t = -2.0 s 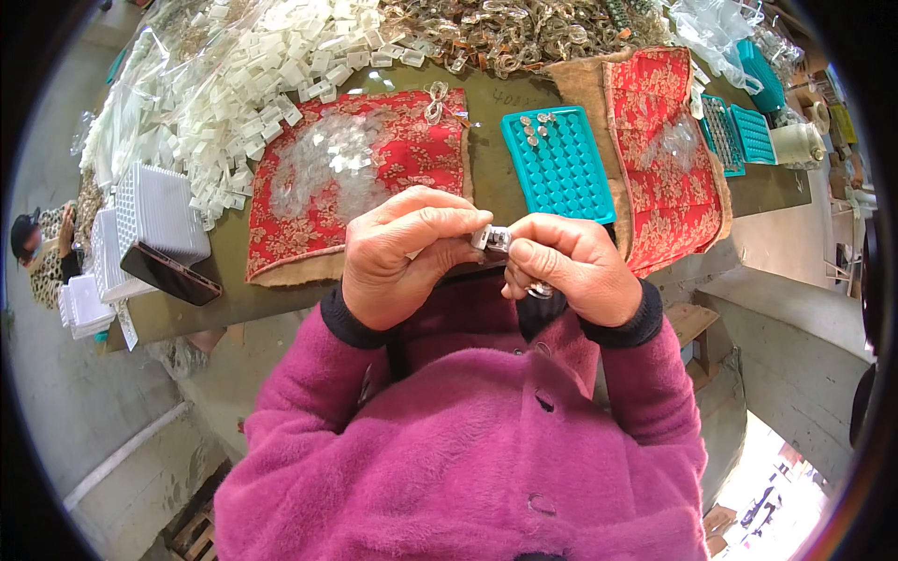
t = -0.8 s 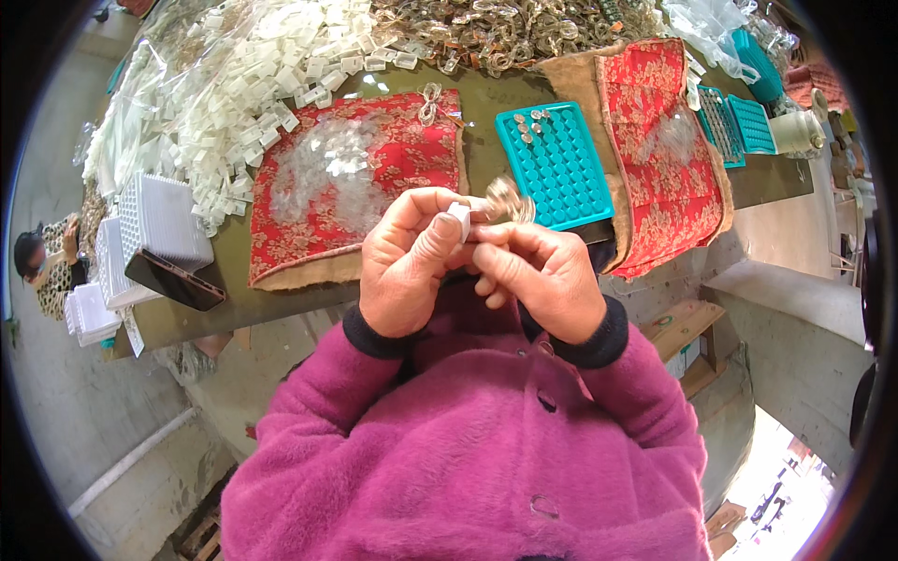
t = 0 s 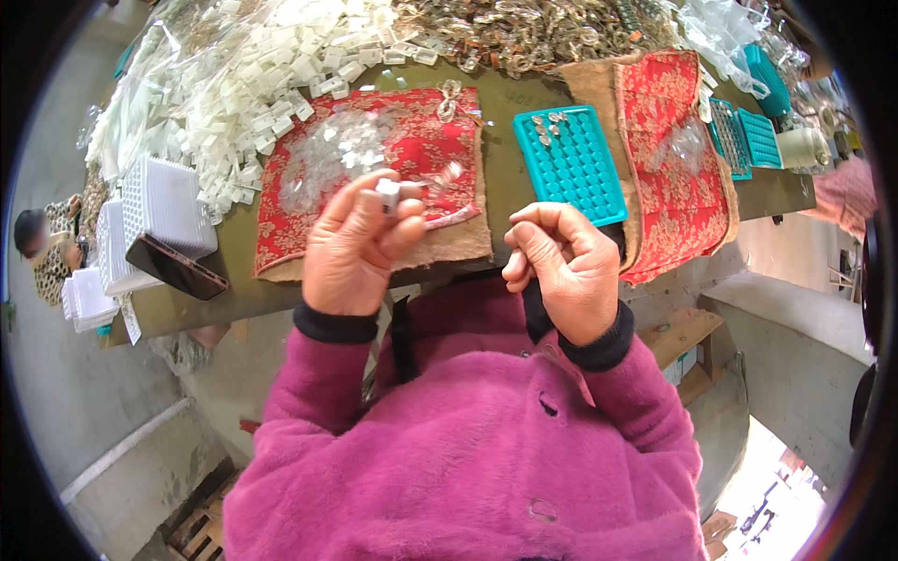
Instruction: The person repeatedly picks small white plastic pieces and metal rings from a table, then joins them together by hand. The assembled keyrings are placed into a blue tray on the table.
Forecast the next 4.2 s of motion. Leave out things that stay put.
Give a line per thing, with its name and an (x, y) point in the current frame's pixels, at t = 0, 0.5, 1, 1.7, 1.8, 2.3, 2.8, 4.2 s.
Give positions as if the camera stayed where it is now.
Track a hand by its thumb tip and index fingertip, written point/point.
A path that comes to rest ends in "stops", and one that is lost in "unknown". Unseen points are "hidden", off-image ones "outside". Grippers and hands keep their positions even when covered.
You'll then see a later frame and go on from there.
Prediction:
white battery case with coiled LED wire: (389, 195) (441, 208) (345, 181) (325, 203) (324, 205) (378, 212) (458, 216) (503, 251)
left hand: (360, 193)/(384, 171) (416, 195)/(439, 199) (339, 194)/(339, 165) (311, 210)/(303, 177) (314, 213)/(306, 181) (365, 214)/(356, 191) (433, 212)/(449, 189) (491, 241)/(507, 225)
right hand: (518, 228)/(512, 221) (480, 239)/(468, 217) (503, 215)/(503, 199) (425, 207)/(431, 198) (420, 213)/(426, 207) (441, 192)/(436, 181) (488, 210)/(489, 191) (517, 245)/(522, 240)

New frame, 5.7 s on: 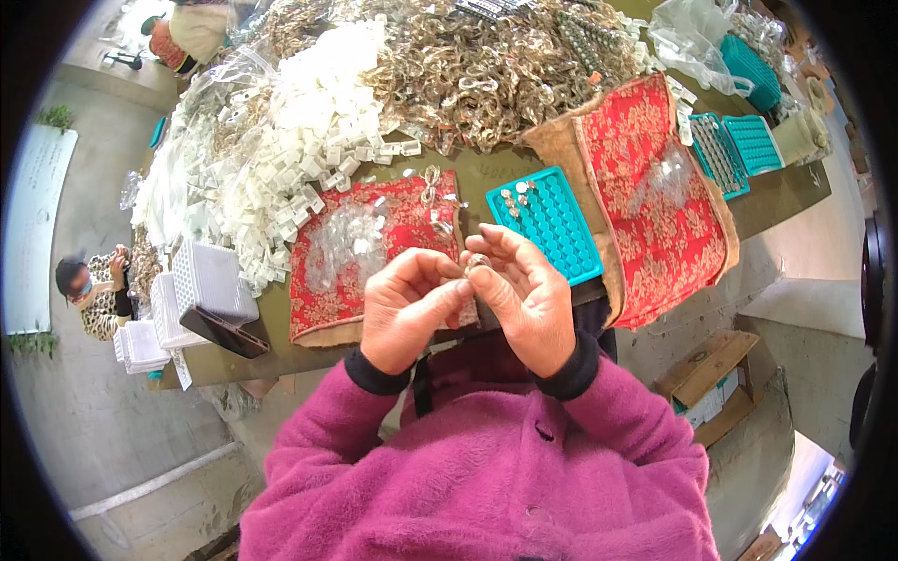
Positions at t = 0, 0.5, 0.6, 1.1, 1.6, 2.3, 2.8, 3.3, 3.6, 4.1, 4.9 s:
coiled LED wire bundle: (476, 264) (483, 273) (479, 269) (524, 296) (520, 302) (486, 289) (509, 285) (504, 306) (501, 300) (494, 303) (530, 302)
white plastic battery case: hidden hidden hidden hidden hidden (412, 147) (459, 277) (477, 293) (471, 292) (472, 295) (467, 278)
left hand: (463, 285)/(457, 273) (492, 308)/(484, 294) (475, 288)/(462, 270) (471, 295)/(468, 284) (464, 311)/(464, 295) (412, 150)/(414, 137) (472, 285)/(466, 260) (486, 304)/(478, 275) (479, 294)/(470, 273) (483, 304)/(475, 280) (479, 294)/(477, 261)
right hand: (481, 270)/(481, 237) (495, 271)/(489, 261) (494, 274)/(488, 264) (493, 297)/(492, 288) (498, 311)/(503, 296) (489, 297)/(488, 285) (511, 292)/(519, 278) (510, 302)/(515, 289) (514, 302)/(516, 289) (506, 297)/(505, 289) (511, 295)/(515, 282)

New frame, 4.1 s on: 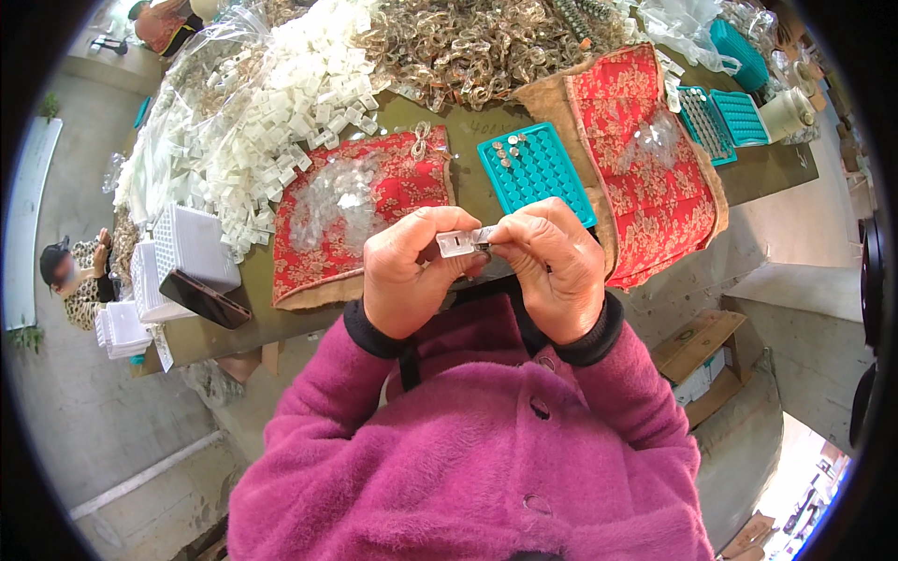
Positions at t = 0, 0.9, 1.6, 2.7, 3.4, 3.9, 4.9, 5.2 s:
coiled LED wire bundle: (488, 248) (524, 249) (541, 235) (509, 197) (525, 234) (533, 244) (530, 220) (525, 229)
white plastic battery case: (464, 243) (459, 225) (474, 227) (463, 188) (482, 203) (520, 209) (506, 203) (507, 203)
left hand: (476, 253)/(468, 226) (472, 240)/(469, 208) (479, 242)/(488, 213) (472, 211)/(485, 187) (493, 217)/(499, 198) (519, 223)/(521, 204) (510, 229)/(515, 202) (505, 235)/(510, 202)
right hand: (499, 244)/(500, 232) (505, 244)/(509, 228) (516, 229)/(515, 239) (526, 183)/(530, 173) (537, 197)/(540, 196) (537, 220)/(538, 214) (544, 220)/(542, 201) (545, 225)/(533, 201)

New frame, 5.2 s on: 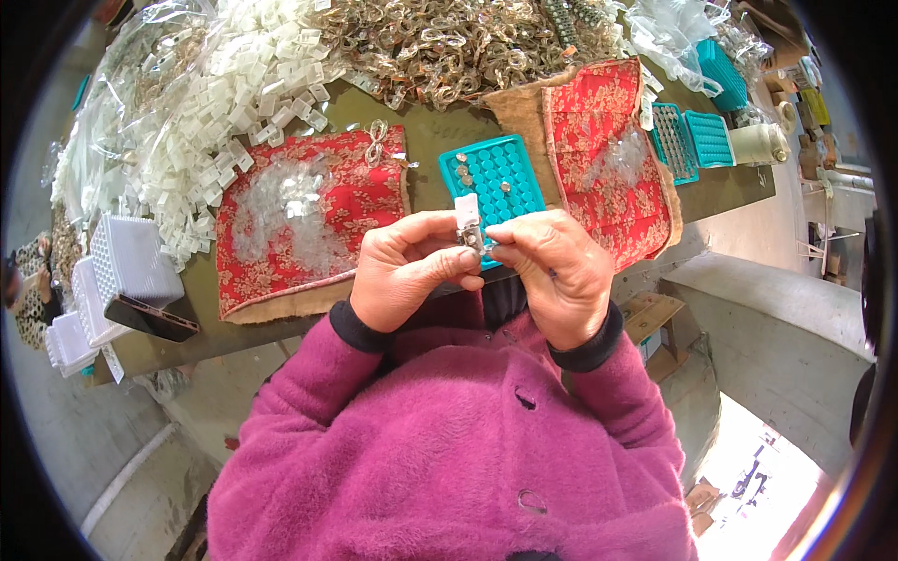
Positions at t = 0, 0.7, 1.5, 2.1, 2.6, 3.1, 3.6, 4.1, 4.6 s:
white plastic battery case: (469, 222) (477, 224) (451, 209) (483, 243) (466, 242) (488, 239) (471, 236) (469, 267) (403, 281)
left hand: (465, 257)/(470, 220) (475, 263)/(479, 225) (445, 230)/(458, 204) (475, 269)/(476, 240) (464, 275)/(474, 256) (491, 274)/(487, 246) (461, 253)/(474, 222) (466, 280)/(473, 248) (399, 288)/(398, 257)
right hand: (507, 250)/(500, 230) (503, 253)/(496, 235) (512, 198)/(515, 190) (488, 253)/(487, 269) (500, 253)/(496, 241) (498, 249)/(488, 268) (490, 246)/(498, 276) (479, 269)/(484, 288) (431, 267)/(428, 280)

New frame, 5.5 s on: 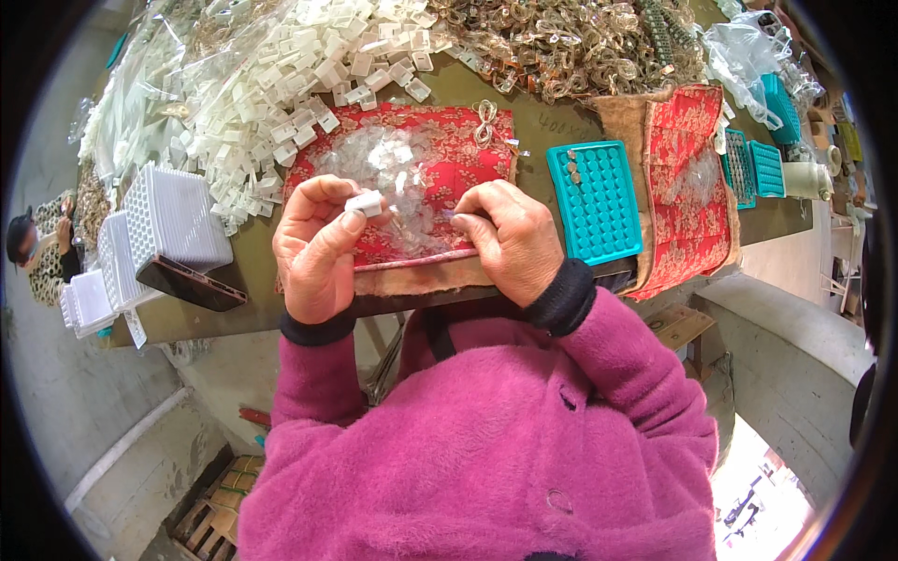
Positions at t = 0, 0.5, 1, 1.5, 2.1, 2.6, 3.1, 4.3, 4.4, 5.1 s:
coiled LED wire bundle: (397, 224) (430, 262) (465, 285) (488, 286) (511, 308) (480, 299) hidden hidden hidden hidden
white plastic battery case: (365, 205) (426, 226) (479, 230) (507, 233) (534, 253) (494, 233) hidden hidden hidden hidden
coiled LED wire bundle: (484, 122) (484, 122) (484, 122) (484, 122) (484, 122) (484, 122) (501, 127) (586, 246) (594, 250) (595, 239)
left hand: (352, 215)/(342, 182) (407, 233)/(409, 198) (456, 229)/(469, 203) (489, 231)/(503, 207) (516, 247)/(531, 227) (481, 231)/(500, 203) (216, 14)/(201, 17) (534, 242)/(554, 230) (543, 245)/(558, 233) (531, 233)/(541, 220)
right hand: (461, 219)/(467, 211) (483, 214)/(482, 193) (505, 231)/(503, 219) (536, 243)/(540, 234) (551, 245)/(558, 241) (541, 161)/(540, 164) (508, 143)/(512, 136) (560, 243)/(560, 234) (567, 246)/(567, 241) (569, 238)/(573, 230)

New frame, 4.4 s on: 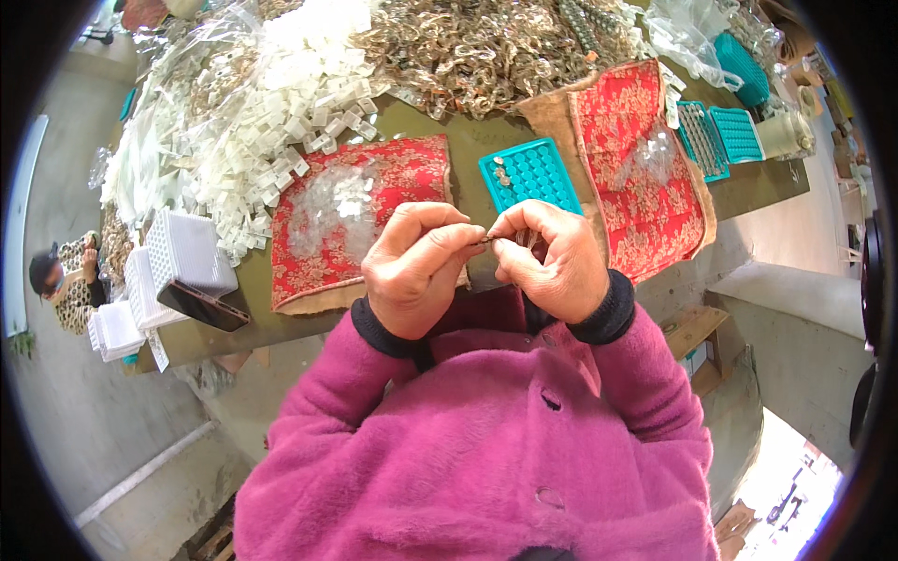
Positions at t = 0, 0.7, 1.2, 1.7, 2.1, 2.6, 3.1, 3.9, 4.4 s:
coiled LED wire bundle: (516, 241) (522, 232) (494, 231) (509, 254) (538, 259) (547, 275) (528, 273) (527, 280) (493, 240)
white plastic battery case: hidden hidden hidden (362, 123) (486, 235) (505, 250) (485, 238) (487, 238) (453, 227)
left hand: (473, 245)/(476, 230) (465, 237)/(466, 223) (435, 209)/(444, 186) (361, 130)/(362, 115) (490, 246)/(491, 223) (517, 263)/(512, 238) (503, 256)/(502, 228) (497, 253)/(500, 226) (462, 233)/(469, 217)
right hand: (501, 244)/(500, 239) (501, 237)/(506, 229) (490, 228)/(493, 210) (503, 245)/(506, 234) (531, 249)/(538, 233) (537, 259)/(542, 245) (527, 260)/(531, 246) (523, 248)/(521, 257) (525, 199)/(526, 186)

